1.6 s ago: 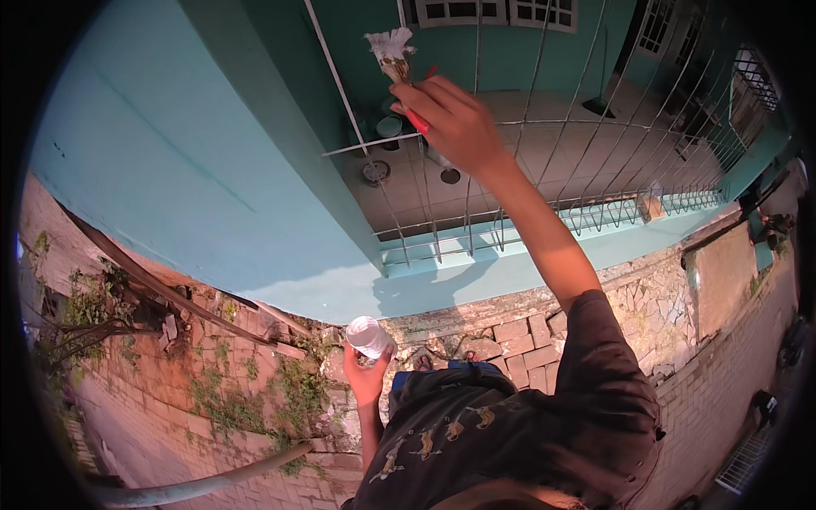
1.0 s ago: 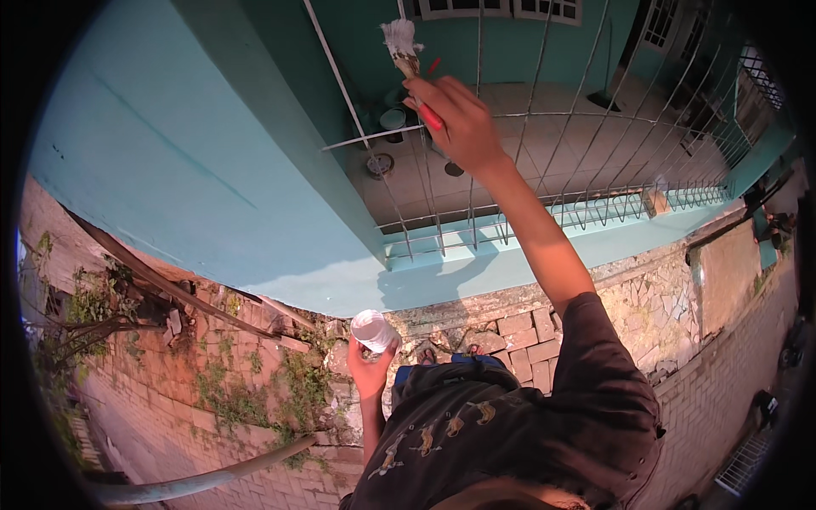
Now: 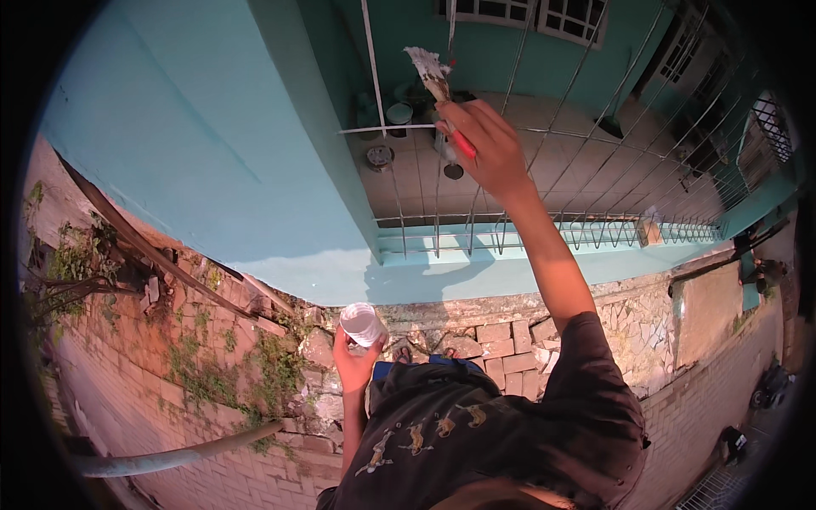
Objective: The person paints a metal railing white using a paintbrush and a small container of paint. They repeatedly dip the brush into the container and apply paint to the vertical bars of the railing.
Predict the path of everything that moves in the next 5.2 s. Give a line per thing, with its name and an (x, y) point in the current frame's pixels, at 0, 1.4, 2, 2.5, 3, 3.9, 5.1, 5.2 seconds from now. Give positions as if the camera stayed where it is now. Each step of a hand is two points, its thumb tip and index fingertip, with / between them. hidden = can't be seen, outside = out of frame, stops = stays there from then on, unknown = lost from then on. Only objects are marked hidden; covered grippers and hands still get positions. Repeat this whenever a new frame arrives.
red-handled paintbrush: (444, 99) (498, 75) (482, 86) (436, 112) (456, 90) (498, 75) (466, 81) (502, 44)
right hand: (442, 120)/(440, 102) (484, 98)/(490, 79) (463, 102)/(472, 84) (430, 135)/(434, 118) (448, 114)/(454, 95) (484, 94)/(491, 73) (469, 103)/(464, 82) (507, 57)/(502, 40)

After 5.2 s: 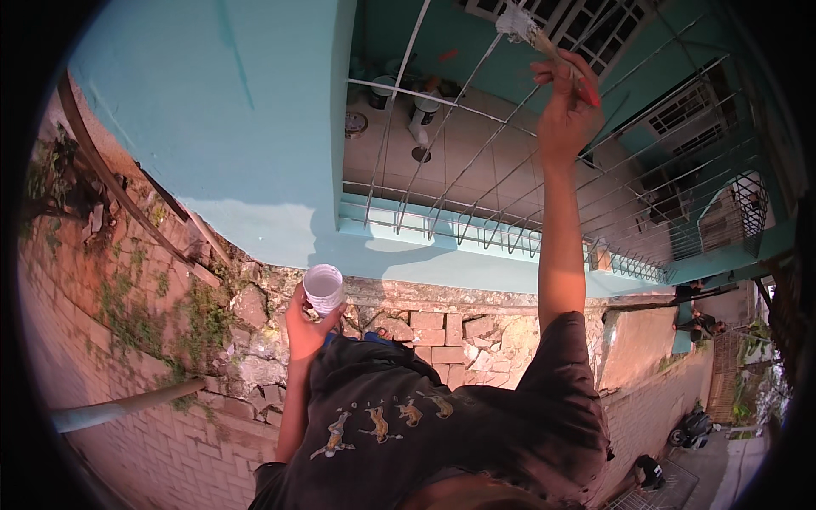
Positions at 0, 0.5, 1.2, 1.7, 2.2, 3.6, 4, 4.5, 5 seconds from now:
red-handled paintbrush: (553, 54) (551, 56) (543, 90) (531, 99) (528, 102) (489, 104) (460, 102) (473, 107) (454, 115)
small white plastic paint cup: (324, 288) (319, 287) (313, 287) (312, 288) (307, 286) (305, 283) (309, 281) stops
left hand: (342, 307)/(321, 282) (337, 306)/(315, 281) (332, 304)/(312, 283) (331, 304)/(312, 282) (326, 302)/(308, 279) (325, 302)/(305, 276) (327, 300)/(309, 272) stops
right hand: (554, 66)/(555, 50) (541, 73)/(543, 57) (531, 108)/(539, 96) (514, 115)/(527, 103) (507, 113)/(525, 104) (458, 122)/(479, 111) (438, 117)/(455, 106) (441, 128)/(457, 116) (432, 137)/(445, 120)

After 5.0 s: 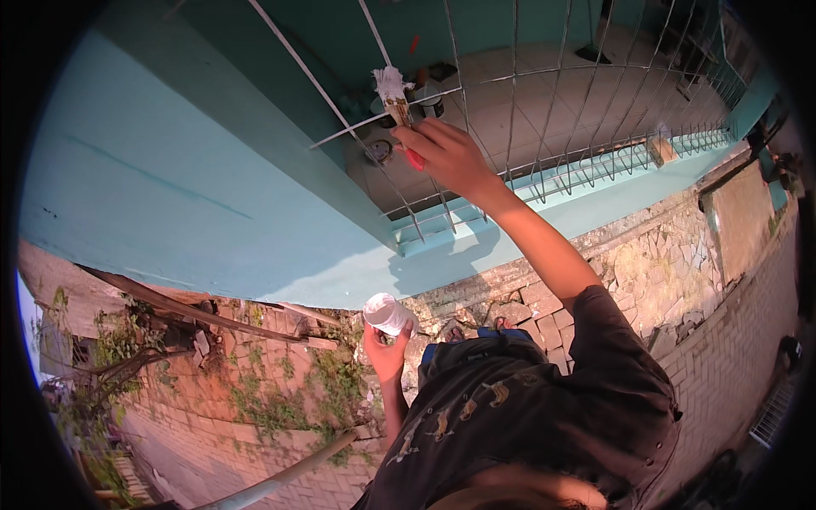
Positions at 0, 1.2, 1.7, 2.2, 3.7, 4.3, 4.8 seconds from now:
red-handled paintbrush: (403, 120) (400, 111) (404, 149) (423, 113) (421, 142) (410, 147) (407, 144)
right hand: (402, 150)/(395, 131) (400, 147)/(395, 128) (404, 174)/(398, 154) (427, 135)/(422, 117) (426, 161)/(420, 145) (415, 162)/(409, 146) (415, 167)/(404, 152)

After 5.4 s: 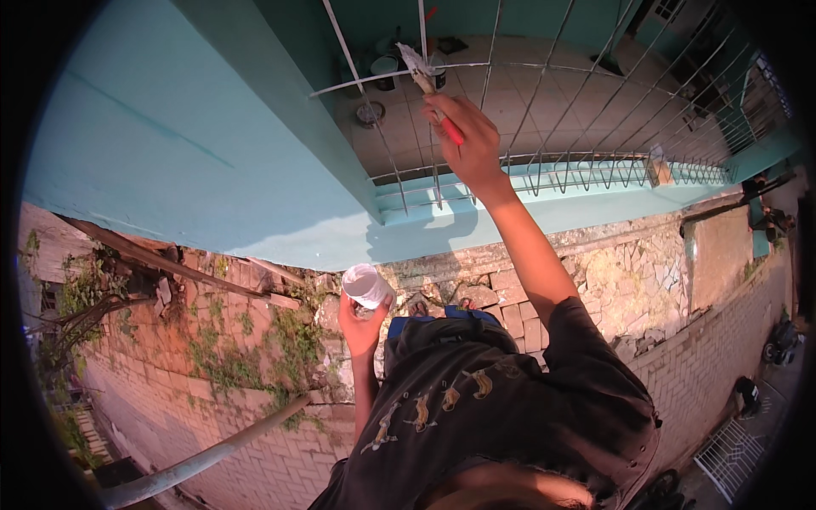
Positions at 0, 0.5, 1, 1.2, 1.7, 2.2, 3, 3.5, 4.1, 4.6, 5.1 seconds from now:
red-handled paintbrush: (430, 93) (436, 88) (421, 38) (432, 41) (516, 1) outside outside outside outside hidden outside
right hand: (423, 116)/(426, 97) (430, 114)/(428, 94) (415, 73)/(409, 50) (428, 63)/(427, 41) (535, 13)/(521, 1) (506, 8)/outside outside outside outside unknown

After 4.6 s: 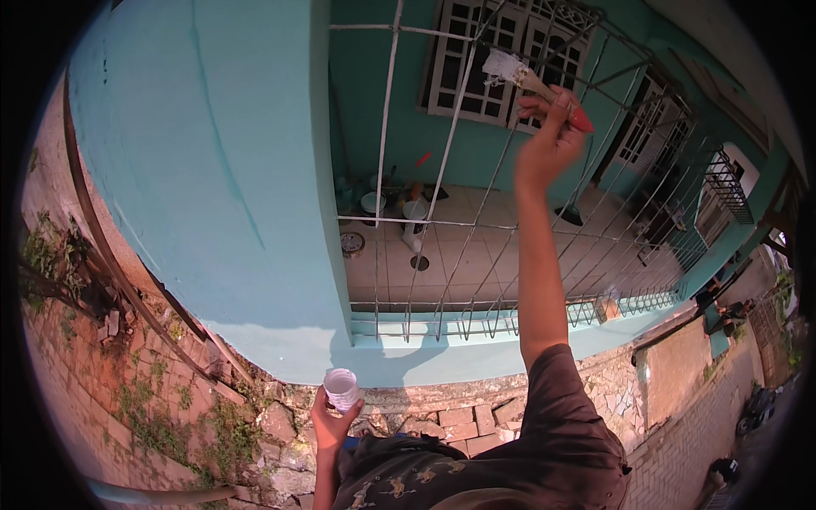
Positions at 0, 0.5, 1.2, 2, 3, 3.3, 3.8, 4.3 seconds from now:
red-handled paintbrush: (541, 89) (453, 138) (477, 227) (455, 232) (448, 243) (459, 242) (466, 242) (471, 255)
right hand: (557, 96)/(543, 87) (453, 153)/(461, 133) (479, 235)/(473, 225) (448, 247)/(452, 234) (443, 254)/(447, 241) (445, 257)/(452, 245) (481, 249)/(471, 242) (492, 264)/(479, 255)

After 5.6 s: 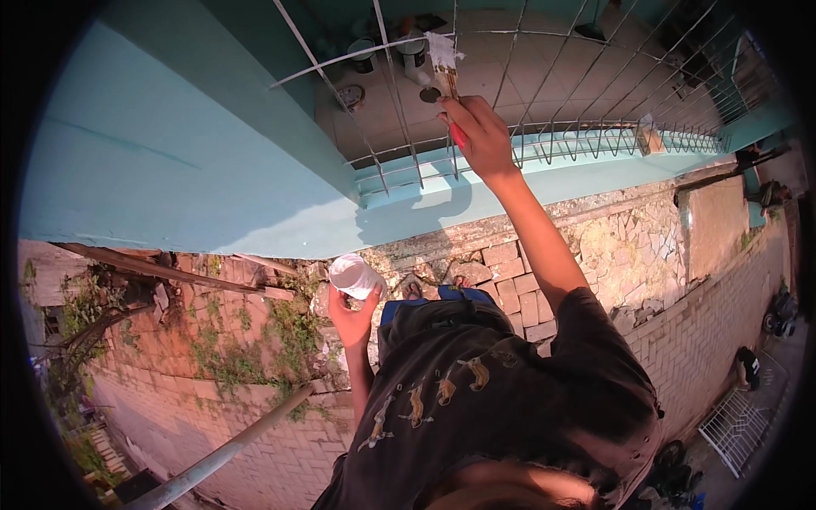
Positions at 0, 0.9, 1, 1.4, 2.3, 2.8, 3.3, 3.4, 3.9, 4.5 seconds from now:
red-handled paintbrush: (450, 92) (478, 53) (510, 46) (510, 84) (434, 89) (439, 95) (442, 80) (446, 89) (449, 87) (433, 98)
right hand: (437, 117)/(440, 103) (496, 66)/(487, 54) (515, 60)/(504, 48) (538, 97)/(522, 88) (432, 94)/(421, 101) (435, 97)/(424, 107) (441, 85)/(428, 94) (447, 91)/(433, 100) (446, 90)/(434, 103) (429, 100)/(418, 109)

